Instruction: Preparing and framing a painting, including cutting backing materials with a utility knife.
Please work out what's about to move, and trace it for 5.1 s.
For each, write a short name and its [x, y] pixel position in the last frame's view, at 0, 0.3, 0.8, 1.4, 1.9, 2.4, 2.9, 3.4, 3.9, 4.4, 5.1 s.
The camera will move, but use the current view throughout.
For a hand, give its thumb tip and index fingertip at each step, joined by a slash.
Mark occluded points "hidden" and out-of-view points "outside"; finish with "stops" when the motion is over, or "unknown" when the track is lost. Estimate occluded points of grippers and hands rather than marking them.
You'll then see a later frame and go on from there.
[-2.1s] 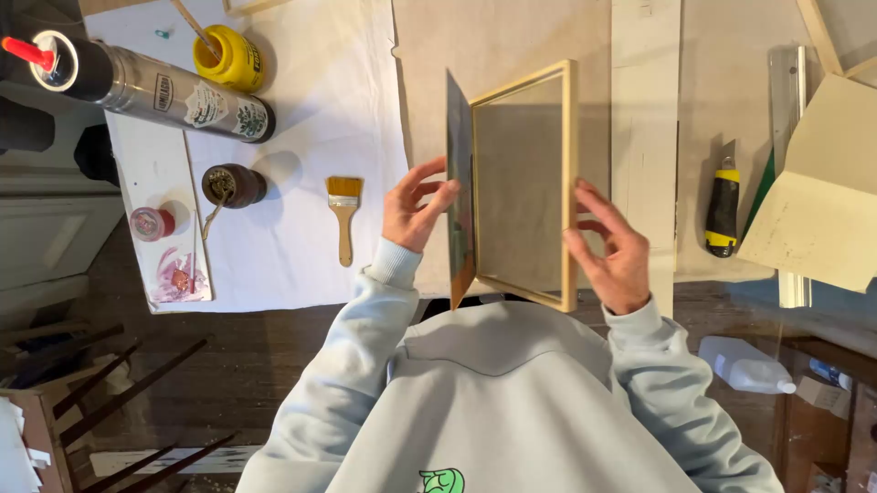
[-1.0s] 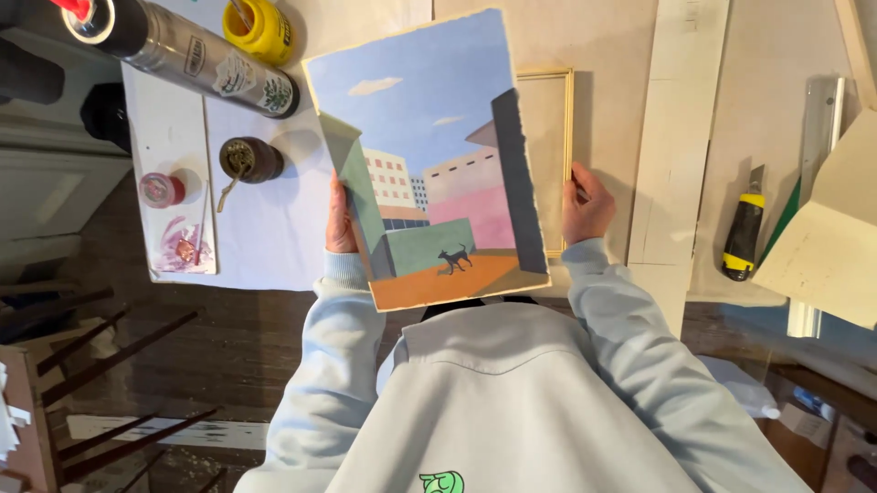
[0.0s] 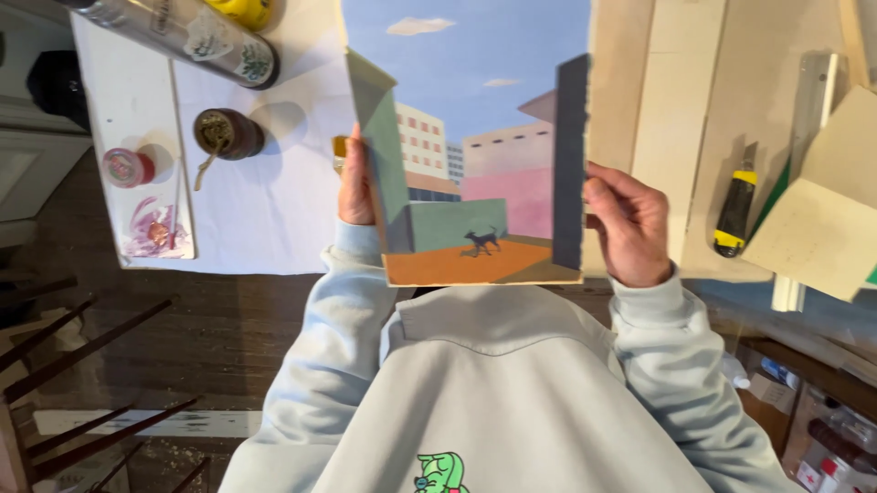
street scene painting with dog: [474, 144] [518, 151] [570, 162] [583, 170] [590, 163] [601, 156] [605, 151] [617, 147] [624, 160] [741, 157] [565, 114]
wooden picture frame with glass: [411, 104] [411, 104] [411, 104] [411, 104] [411, 104] [411, 104] [411, 104] [411, 104] [411, 104] [411, 104] [482, 131]
left hand: [349, 145]/[361, 117] [389, 160]/[408, 128] [427, 176]/[440, 145] [439, 157]/[455, 125] [442, 156]/[460, 121] [448, 162]/[466, 125] [444, 154]/[470, 124] [464, 156]/[493, 113] [480, 163]/[495, 110] [455, 198]/[452, 177] [458, 162]/[441, 144]
right hand: [593, 186]/[586, 167] [629, 211]/[630, 183] [687, 224]/[680, 201] [708, 221]/[695, 203] [715, 215]/[702, 196] [726, 217]/[711, 198] [725, 215]/[714, 194] [734, 213]/[727, 190] [744, 215]/[739, 192] [819, 237]/[795, 217] [632, 152]/[628, 151]

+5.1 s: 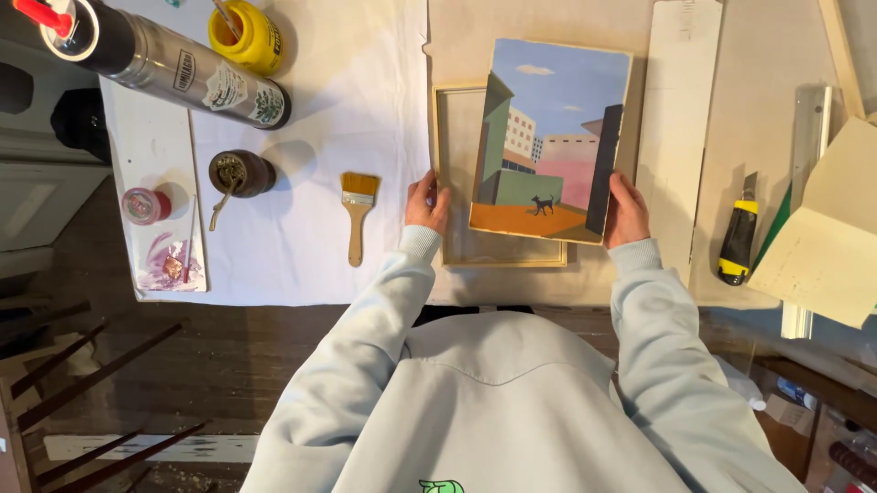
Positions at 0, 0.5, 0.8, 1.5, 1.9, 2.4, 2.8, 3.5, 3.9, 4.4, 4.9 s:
street scene painting with dog: [551, 142] [529, 146] [523, 146] [454, 86] [441, 64] [470, 67] [451, 69] stops
wooden picture frame with glass: [463, 171] [444, 134] [439, 141] outside [392, 165] [394, 81] [379, 72] [384, 82] [384, 87] [389, 94] [416, 77]
left hand: [449, 190]/[432, 172] [457, 187]/[438, 162] [451, 185]/[438, 155] [381, 108]/[377, 74] [380, 105]/[375, 72] [388, 116]/[374, 89] [401, 131]/[385, 113] [392, 128]/[381, 113] [392, 128]/[381, 115] [393, 129]/[384, 115] [389, 137]/[383, 120]
right hand: [617, 178]/[613, 177] [603, 171]/[598, 170] [604, 164]/[599, 165] [539, 77]/[533, 77] [520, 58]/[517, 54] [544, 86]/[541, 83] [528, 87]/[527, 85] [509, 85]/[514, 57] [501, 82]/[508, 53] [517, 91]/[516, 61] [523, 92]/[527, 60]

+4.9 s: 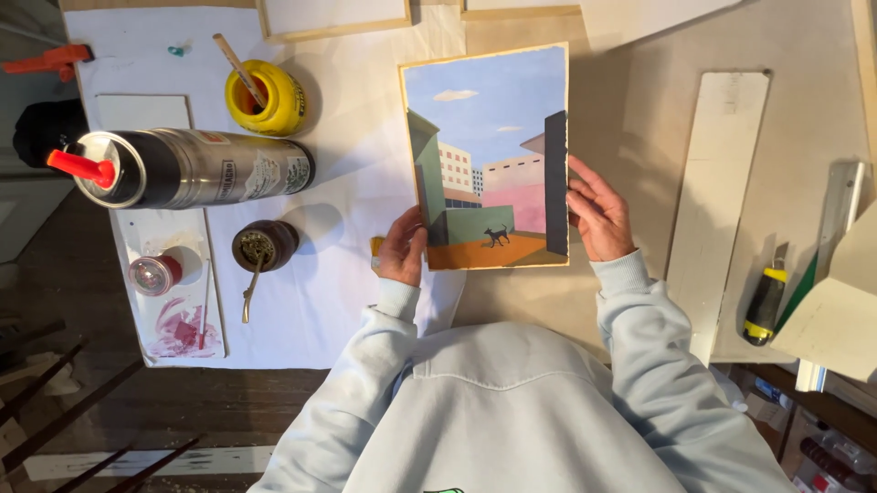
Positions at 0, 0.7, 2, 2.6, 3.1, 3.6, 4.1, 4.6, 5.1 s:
street scene painting with dog: [491, 159] [548, 197] [630, 257] [648, 262] [644, 253] [642, 246] [631, 243] [634, 241] [620, 229]
left hand: [425, 230]/[418, 209] [456, 262]/[453, 238] [524, 314]/[525, 291] [575, 284]/[579, 266] [595, 287]/[585, 265] [592, 283]/[577, 256] [580, 278]/[561, 250] stops
right hand: [571, 195]/[573, 159] [645, 259]/[655, 217] [707, 329]/[723, 294] [714, 357]/[717, 333] [719, 319]/[724, 302] [720, 310]/[725, 293] [730, 312]/[729, 291] [732, 312]/[730, 293] [750, 317]/[767, 293]

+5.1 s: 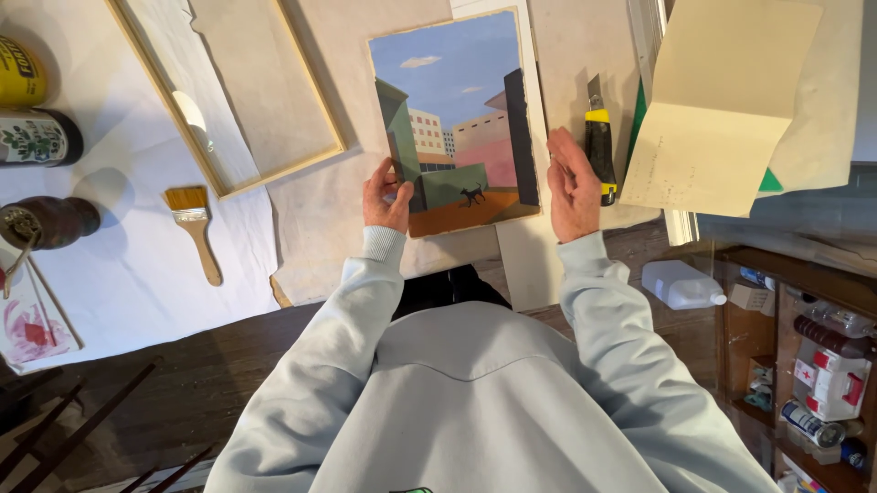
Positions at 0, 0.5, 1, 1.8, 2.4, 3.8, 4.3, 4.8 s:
street scene painting with dog: [456, 123] [455, 121] [452, 123] [459, 114] [456, 115] [583, 62] stops
yellow and black utility knife: [599, 147] [599, 147] [599, 147] [599, 147] [599, 147] [872, 120] outside [576, 95]
creased cream paper sheet: [721, 110] [721, 110] [721, 110] [721, 110] [721, 110] [736, 97] [734, 119] [476, 126]
left hand: [410, 183]/[388, 160] [410, 183]/[389, 161] [409, 183]/[389, 162] [413, 185]/[391, 162] [412, 184]/[390, 162] [662, 99]/[633, 77] [662, 123]/[645, 91] [418, 152]/[394, 131]
right hand: [551, 165]/[559, 131] [524, 162]/[542, 118] [526, 162]/[543, 118] [520, 156]/[538, 114] [547, 197]/[558, 154] [822, 115]/[832, 124] [813, 141]/[844, 131] [544, 119]/[562, 109]

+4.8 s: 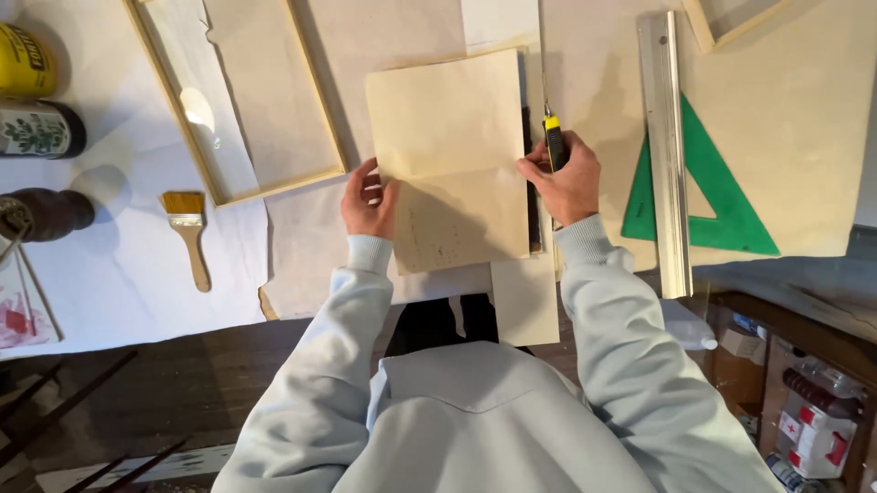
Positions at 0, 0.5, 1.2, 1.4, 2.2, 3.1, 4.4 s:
yellow and black utility knife: [555, 142] [557, 137] [712, 278] [721, 277] [625, 297] [582, 277] [569, 270]
creased cream paper sheet: [452, 164] [453, 154] [456, 137] stops
long metal ruler: [666, 153] [666, 153] [666, 164] [663, 165] [591, 172] [529, 166] [516, 158]
left hand: [396, 182]/[373, 160] [494, 200]/[492, 152] [505, 205]/[497, 146] [506, 205]/[496, 146] [511, 205]/[499, 145] [509, 189]/[507, 130] [507, 175]/[501, 123]
right hand: [521, 163]/[541, 154] [526, 157]/[545, 146] [669, 276]/[698, 283] [679, 277]/[696, 277] [590, 301]/[605, 272] [546, 286]/[559, 261] [536, 278]/[550, 258]

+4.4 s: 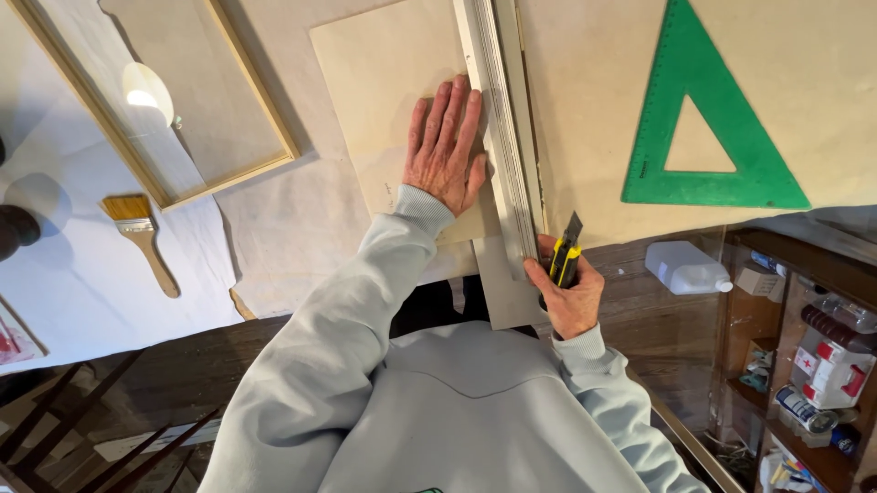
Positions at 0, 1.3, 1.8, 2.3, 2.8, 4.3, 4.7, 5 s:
yellow and black utility knife: [565, 257] [547, 274] [545, 274] [547, 274] [548, 274] [553, 298] stops
long metal ruler: [499, 130] [502, 132] [503, 131] [498, 132] [498, 133] [491, 95] stops
left hand: [487, 154]/[475, 92] [504, 120]/[486, 59] [509, 120]/[489, 58] [507, 121]/[488, 65] [510, 120]/[490, 65] [510, 118]/[494, 56] stops
right hand: [528, 267]/[543, 242] [530, 275]/[541, 252] [528, 279]/[540, 254] [527, 269]/[537, 254] [529, 269]/[537, 253] [529, 287]/[538, 279] [530, 286]/[539, 275] [530, 281]/[540, 270]

